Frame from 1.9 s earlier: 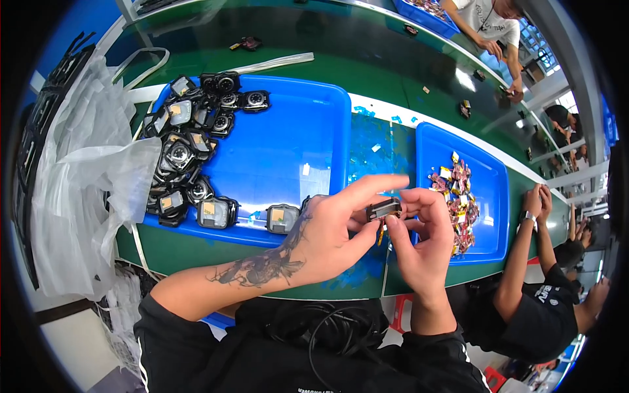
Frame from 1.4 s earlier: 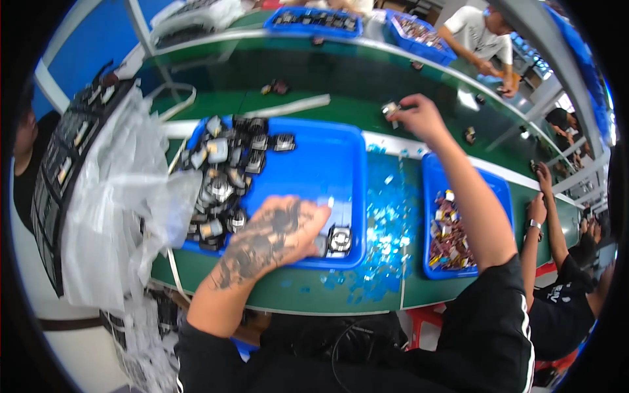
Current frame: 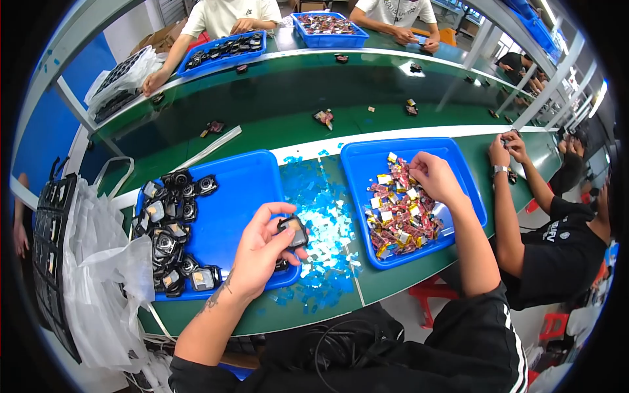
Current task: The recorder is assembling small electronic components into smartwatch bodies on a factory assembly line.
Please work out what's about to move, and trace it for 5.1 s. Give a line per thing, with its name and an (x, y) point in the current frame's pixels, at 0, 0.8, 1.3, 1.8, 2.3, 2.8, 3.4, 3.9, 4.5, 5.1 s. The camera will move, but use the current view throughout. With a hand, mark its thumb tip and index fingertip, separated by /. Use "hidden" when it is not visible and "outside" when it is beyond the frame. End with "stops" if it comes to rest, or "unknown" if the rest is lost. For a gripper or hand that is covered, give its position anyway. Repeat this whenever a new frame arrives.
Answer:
black smartwatch body: (293, 233) (302, 233) (304, 234) (306, 235) (313, 227) (316, 224) (324, 232) (305, 218) (313, 242) (321, 246)
red circuit board with battery: (413, 177) (328, 258) (329, 259) (332, 251) (329, 242) (321, 238) (325, 247) (324, 242) (328, 257) (325, 257)
left hand: (294, 227)/(296, 211) (331, 267)/(331, 245) (329, 265)/(328, 255) (332, 262)/(328, 253) (316, 243)/(320, 210) (319, 241)/(318, 208) (321, 248)/(325, 217) (301, 239)/(313, 220) (315, 256)/(326, 245) (333, 264)/(332, 252)
right hand: (413, 173)/(416, 170) (344, 256)/(341, 250) (343, 253)/(342, 249) (345, 227)/(338, 214) (342, 240)/(335, 232) (327, 235)/(328, 231) (328, 236)/(346, 237) (324, 256)/(335, 245) (343, 252)/(344, 245) (339, 256)/(344, 242)

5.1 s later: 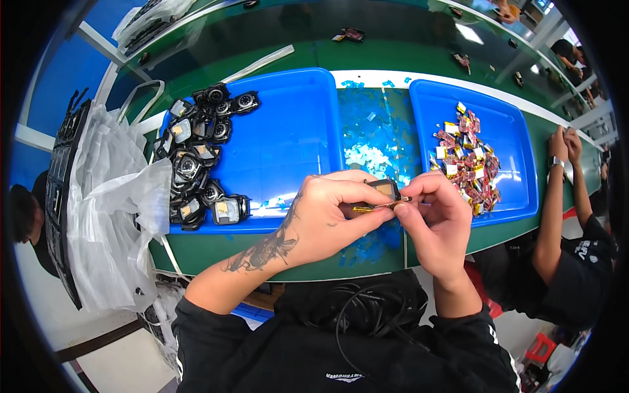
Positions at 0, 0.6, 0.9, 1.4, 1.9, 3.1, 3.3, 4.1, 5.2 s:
black smartwatch body: (384, 191) (387, 178) (382, 184) (373, 66) (342, 53) (347, 47) stops
black smartwatch body: (229, 210) (229, 210) (229, 210) (246, 205) (267, 199) (358, 145) (364, 159) (363, 165) (387, 164)
red circuit board with battery: (385, 205) (378, 195) (373, 197) (369, 77) (332, 54) (339, 49) stops
red circuit board with battery: hidden hidden hidden hidden hidden (398, 186) (395, 188) (379, 182) (385, 180)
left hand: (387, 215)/(389, 201) (379, 207)/(394, 180) (380, 202)/(394, 166) (251, 196)/(245, 173) (256, 191)/(259, 182) (380, 188)/(392, 160) (385, 203)/(388, 189) (382, 189)/(386, 178) (379, 189)/(388, 145)
right hand: (395, 207)/(405, 191) (390, 195)/(403, 190) (388, 198)/(409, 172) (379, 71)/(384, 53) (336, 59)/(342, 51) (417, 189)/(413, 174) (400, 194)/(403, 178) (394, 182)/(391, 167) (389, 177)/(394, 173)

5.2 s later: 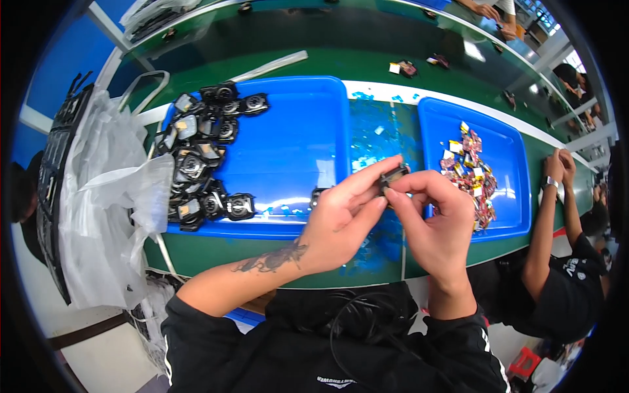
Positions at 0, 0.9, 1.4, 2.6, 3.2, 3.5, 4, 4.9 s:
black smartwatch body: (394, 178) (391, 170) (392, 202) (391, 195) (386, 67) (386, 63) (423, 61) (423, 61)
black smartwatch body: (240, 205) (240, 205) (240, 205) (240, 205) (240, 205) (247, 214) (393, 189) (363, 172)
red circuit board with battery: (391, 194) (399, 201) (405, 206) (402, 199) (384, 59) (386, 57) (420, 58) (420, 58)
left hand: (385, 202)/(396, 159) (378, 203)/(399, 174) (385, 224)/(393, 214) (383, 203)/(399, 177) (250, 196)/(236, 175) (252, 222)/(242, 198) (390, 209)/(412, 168) (358, 160)/(353, 163)
right hand: (395, 191)/(401, 187) (403, 209)/(409, 193) (407, 217)/(416, 207) (394, 208)/(413, 172) (392, 74)/(395, 57) (392, 66)/(402, 52) (398, 176)/(390, 165) (461, 163)/(464, 160)

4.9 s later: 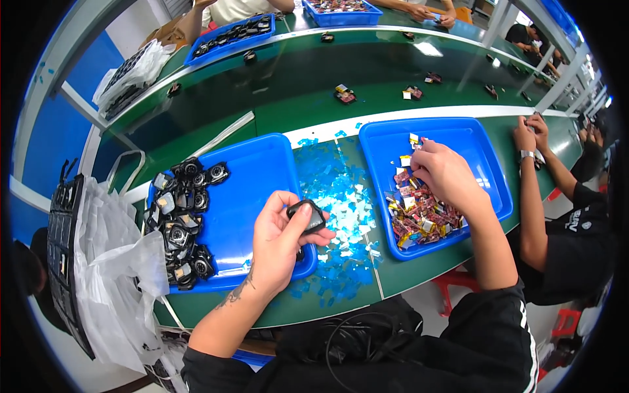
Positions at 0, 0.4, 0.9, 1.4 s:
black smartwatch body: (307, 216) (303, 200) (322, 217) (318, 218)
red circuit board with battery: (415, 165) (371, 214) (350, 222) (350, 218)
left hand: (306, 205)/(305, 208) (325, 219)/(331, 196) (349, 237)/(348, 232) (346, 233)/(345, 228)
right hand: (420, 172)/(422, 168) (397, 194)/(393, 192) (348, 217)/(356, 214) (369, 222)/(356, 201)

